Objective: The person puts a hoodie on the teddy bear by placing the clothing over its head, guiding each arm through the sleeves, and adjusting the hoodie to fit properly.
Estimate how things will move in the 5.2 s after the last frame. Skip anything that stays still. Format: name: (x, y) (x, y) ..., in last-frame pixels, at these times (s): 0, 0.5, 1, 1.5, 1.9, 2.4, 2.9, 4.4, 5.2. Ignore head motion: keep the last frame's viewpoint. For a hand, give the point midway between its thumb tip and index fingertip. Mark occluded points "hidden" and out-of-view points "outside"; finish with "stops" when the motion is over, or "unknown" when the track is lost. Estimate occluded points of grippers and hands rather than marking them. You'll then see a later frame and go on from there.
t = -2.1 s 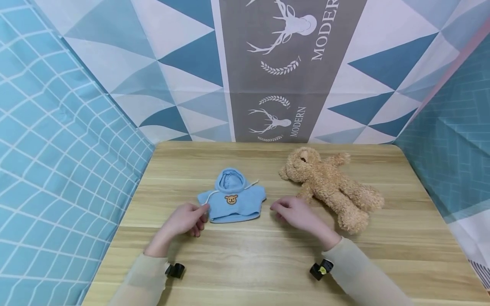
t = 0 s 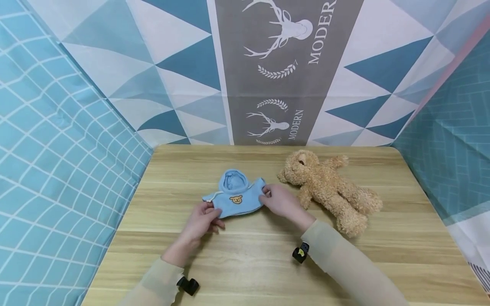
small light blue hoodie: (237, 198) (248, 178) (278, 165) (301, 167) (302, 167) (302, 168) (300, 168) (276, 170) (269, 173)
tan plush teddy bear: (325, 184) (325, 184) (325, 184) (325, 184) (325, 184) (325, 184) (324, 188) (280, 200) (270, 202)
left hand: (215, 210) (233, 195) (264, 185) (294, 188) (298, 189) (301, 191) (296, 190) (253, 182) (243, 183)
right hand: (257, 197) (268, 165) (301, 149) (324, 153) (324, 157) (325, 158) (325, 162) (299, 186) (294, 188)

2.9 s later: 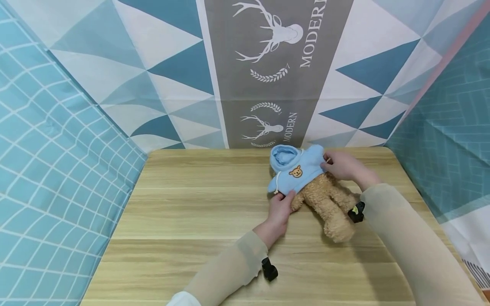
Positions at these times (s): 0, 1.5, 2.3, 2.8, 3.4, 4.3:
small light blue hoodie: (295, 170) (271, 173) (264, 176) (262, 175) (263, 172) (265, 153)
tan plush teddy bear: (318, 190) (275, 203) (265, 205) stops
left hand: (291, 192) (248, 186) (238, 186) (244, 188) (246, 182) (245, 153)
right hand: (319, 164) (294, 188) (289, 191) (274, 192) (276, 178) (280, 146)

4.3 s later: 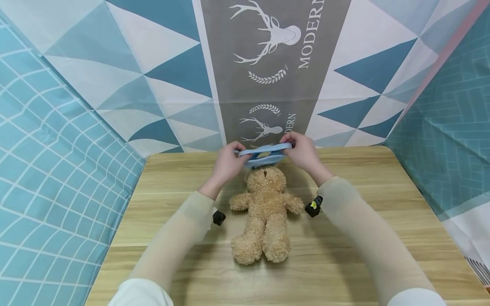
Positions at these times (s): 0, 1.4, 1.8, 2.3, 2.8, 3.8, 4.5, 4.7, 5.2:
small light blue hoodie: (265, 155) (264, 163) (267, 165) (269, 169) (270, 175) (270, 171) (266, 171) stops
tan plush teddy bear: (266, 207) (264, 211) (271, 211) (276, 212) (277, 214) (275, 212) (271, 211) stops
left hand: (244, 156) (248, 180) (256, 185) (259, 190) (255, 195) (251, 186) (245, 192) (247, 189) (252, 189)
right hand: (279, 147) (271, 177) (276, 184) (280, 186) (286, 193) (278, 187) (278, 186) (275, 187) (270, 181)

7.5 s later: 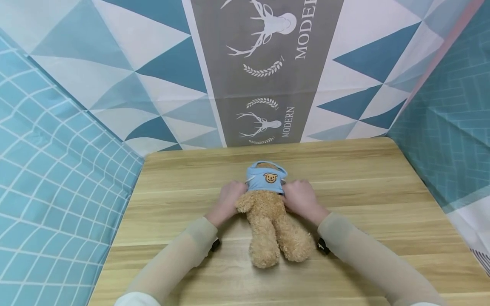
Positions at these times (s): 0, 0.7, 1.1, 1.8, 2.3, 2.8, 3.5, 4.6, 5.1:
small light blue hoodie: (266, 178) (263, 174) (263, 177) (260, 182) (259, 186) (260, 186) (257, 183) stops
tan plush teddy bear: (268, 208) (263, 205) (263, 204) (261, 207) (259, 209) (260, 208) (262, 207) (264, 205) (256, 205)
left hand: (240, 196) (240, 186) (251, 192) (251, 192) (241, 203) (238, 203) (236, 199) (244, 193) (238, 188)
right hand: (282, 196) (270, 182) (266, 188) (261, 192) (266, 204) (273, 203) (273, 196) (273, 190) (270, 194)

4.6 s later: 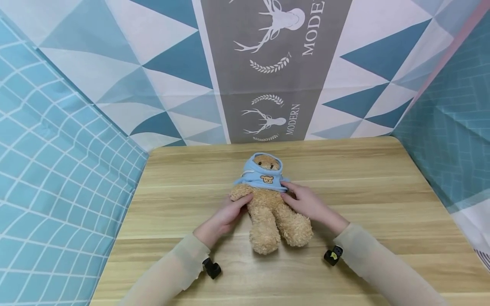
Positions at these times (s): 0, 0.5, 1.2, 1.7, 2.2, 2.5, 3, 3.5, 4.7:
small light blue hoodie: (263, 178) (261, 177) (233, 160) (264, 171) (267, 168) (265, 165) (265, 167) (263, 176) (268, 181)
tan plush teddy bear: (268, 202) (260, 202) (244, 203) (278, 197) (280, 199) (276, 195) (272, 197) (270, 208) (272, 219)
left hand: (248, 190) (242, 185) (234, 181) (245, 186) (265, 192) (266, 188) (261, 194) (258, 201) (252, 207)
right hand: (277, 188) (274, 191) (275, 189) (303, 177) (283, 182) (277, 182) (271, 186) (269, 194) (277, 208)

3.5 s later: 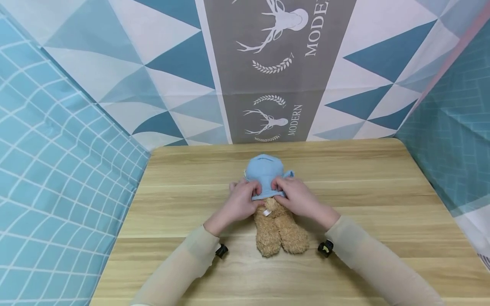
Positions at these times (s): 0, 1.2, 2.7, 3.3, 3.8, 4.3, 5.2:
small light blue hoodie: (265, 177) (270, 182) (270, 181) (271, 181) (270, 179) (271, 179) (272, 184)
tan plush teddy bear: (272, 209) (273, 220) stops
left hand: (259, 202) (253, 208) (255, 212) (247, 207) (244, 201) (260, 159) (264, 173)
right hand: (271, 195) (278, 209) (274, 214) (281, 211) (279, 195) (273, 161) (272, 175)

